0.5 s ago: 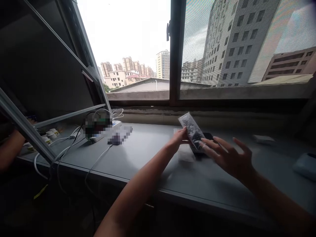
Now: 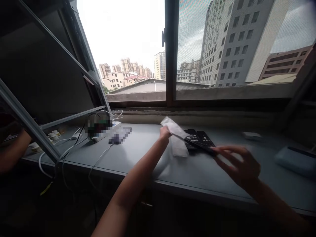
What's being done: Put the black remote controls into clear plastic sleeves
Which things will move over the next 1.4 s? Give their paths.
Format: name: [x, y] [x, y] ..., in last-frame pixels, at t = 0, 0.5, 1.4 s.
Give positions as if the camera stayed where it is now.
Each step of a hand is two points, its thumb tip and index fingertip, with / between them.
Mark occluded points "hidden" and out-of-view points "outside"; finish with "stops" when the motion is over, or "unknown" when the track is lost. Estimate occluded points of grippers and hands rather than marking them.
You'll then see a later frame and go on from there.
black remote control: [196, 145] [282, 142] [219, 145]
clear plastic sleeve: [180, 134] [175, 137] [178, 141]
right hand: [214, 154]/[209, 148] [304, 153]/[299, 147] [225, 149]/[220, 139]

